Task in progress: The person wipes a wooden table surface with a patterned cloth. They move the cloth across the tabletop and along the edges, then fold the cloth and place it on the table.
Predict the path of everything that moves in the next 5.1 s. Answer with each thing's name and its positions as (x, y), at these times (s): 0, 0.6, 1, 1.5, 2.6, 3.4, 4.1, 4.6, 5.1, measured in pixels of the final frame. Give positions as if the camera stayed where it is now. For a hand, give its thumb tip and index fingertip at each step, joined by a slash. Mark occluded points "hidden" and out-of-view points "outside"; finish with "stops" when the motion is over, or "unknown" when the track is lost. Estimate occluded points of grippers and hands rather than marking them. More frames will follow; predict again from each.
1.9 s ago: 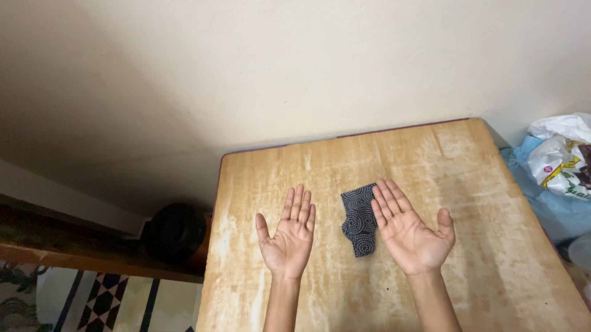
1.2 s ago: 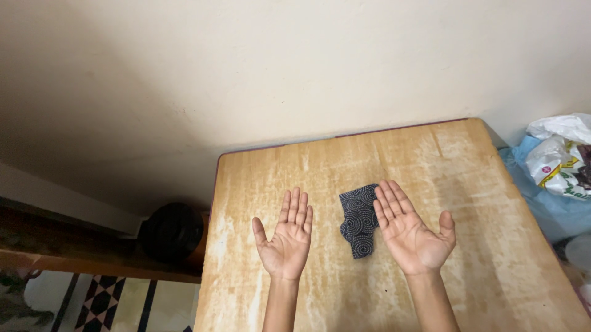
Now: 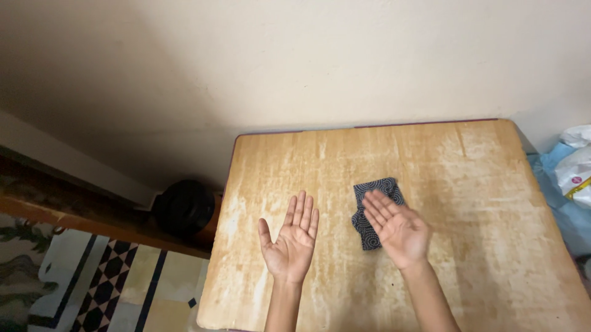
dark blue patterned cloth: (369, 207) (379, 209) (363, 264) (348, 275) (316, 210) (356, 188) (251, 172) (247, 160) (287, 154)
left hand: (261, 218)/(295, 194) (285, 254)/(305, 246) (325, 276)/(297, 241) (301, 259)/(312, 266) (265, 258)/(252, 249) (246, 202)/(231, 197) (258, 213)/(240, 204) (261, 212)/(241, 204) (257, 207)/(234, 197)
right hand: (403, 206)/(375, 194) (371, 237)/(374, 231) (389, 243)/(375, 236) (392, 247)/(365, 254) (307, 208)/(338, 202) (350, 192)/(366, 177) (242, 182)/(240, 168) (240, 169)/(241, 154) (283, 158)/(291, 147)

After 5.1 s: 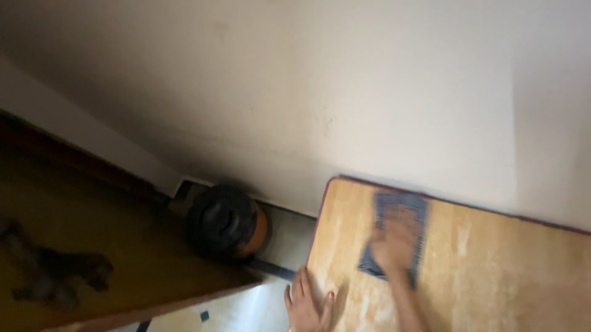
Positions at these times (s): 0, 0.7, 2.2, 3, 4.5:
dark blue patterned cloth: (396, 236) (438, 274) (424, 269) (409, 227) (386, 219)
right hand: (377, 229)/(389, 214) (423, 255)/(450, 250) (404, 254)/(418, 247) (390, 212)/(409, 198) (363, 209)/(377, 191)

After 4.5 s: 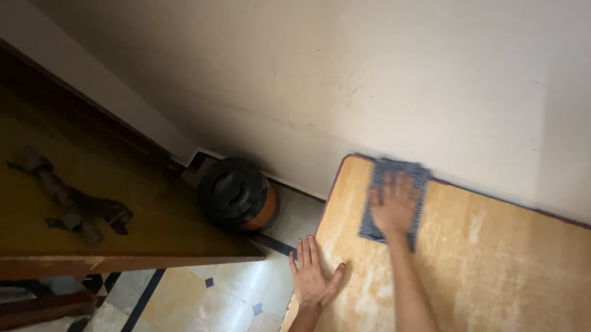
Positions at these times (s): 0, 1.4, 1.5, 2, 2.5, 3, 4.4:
dark blue patterned cloth: (395, 202) (367, 199) (356, 212) (362, 212) (353, 201) (423, 220) (443, 265)
left hand: (343, 266)/(308, 236) (341, 265)/(308, 239) (341, 264)/(308, 238) (341, 262)/(308, 237) (340, 260)/(308, 235) (338, 260)/(307, 235) (332, 260)/(302, 233)
right hand: (373, 190)/(389, 173) (337, 185)/(352, 161) (325, 203)/(335, 178) (332, 202)/(343, 178) (325, 188)/(335, 163) (399, 191)/(425, 177) (411, 238)/(435, 217)

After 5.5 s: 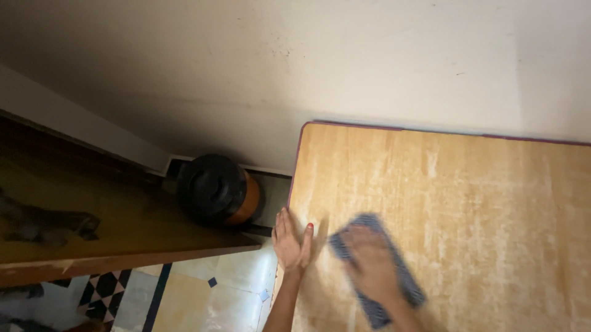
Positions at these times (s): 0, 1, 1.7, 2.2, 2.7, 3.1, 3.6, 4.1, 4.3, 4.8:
dark blue patterned cloth: (376, 269) (426, 282) (335, 202) (330, 179) (321, 161) (398, 163) (320, 200) (407, 194) (337, 220) (466, 251)
right hand: (348, 265)/(347, 237) (399, 275)/(414, 248) (307, 196)/(312, 170) (301, 179)/(303, 154) (295, 155)/(298, 134) (378, 145)/(390, 132) (292, 195)/(295, 169) (386, 174)/(400, 156) (318, 215)/(312, 188) (443, 221)/(467, 206)

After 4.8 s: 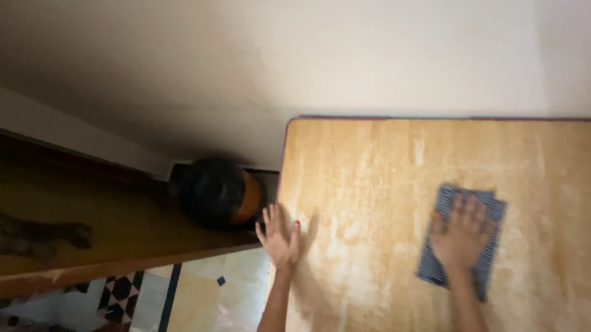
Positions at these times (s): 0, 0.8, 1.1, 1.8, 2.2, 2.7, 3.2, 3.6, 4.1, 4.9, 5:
dark blue patterned cloth: (463, 241) (346, 331) (330, 278) (311, 306) outside outside outside outside outside outside outside
left hand: (299, 223)/(277, 204) outside/(336, 319) (333, 287)/(325, 256) (309, 315)/(305, 287) outside/(332, 327) outside/(333, 324) outside/(375, 323) outside outside outside outside
right hand: (436, 211)/(461, 194) outside/(337, 327) (319, 296)/(323, 266) (303, 327)/(306, 296) outside outside/(387, 328) outside outside outside outside outside

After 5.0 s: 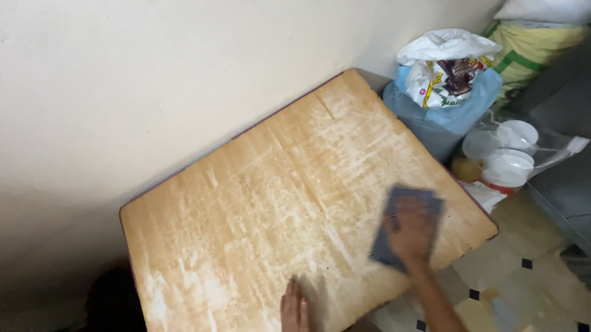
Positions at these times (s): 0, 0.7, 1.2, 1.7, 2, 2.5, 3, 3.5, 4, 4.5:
dark blue patterned cloth: (407, 229) (319, 248) (458, 215) (398, 145) (413, 188) (376, 126) (380, 126) (327, 122) (326, 130) (370, 115)
left hand: (302, 294)/(295, 276) (310, 266)/(303, 250) (372, 222)/(363, 209) (368, 203)/(363, 197) (359, 196)/(356, 189) (353, 184)/(343, 170) (333, 164)/(315, 156) (334, 159)/(314, 152) (341, 157)/(311, 148) (339, 157)/(313, 149)
right hand: (386, 218)/(403, 198) (301, 250)/(300, 226) (431, 209)/(446, 187) (376, 145)/(381, 124) (395, 206)/(395, 180) (354, 114)/(364, 100) (360, 125)/(362, 107) (310, 124)/(302, 107) (308, 132)/(300, 117) (350, 110)/(354, 91)

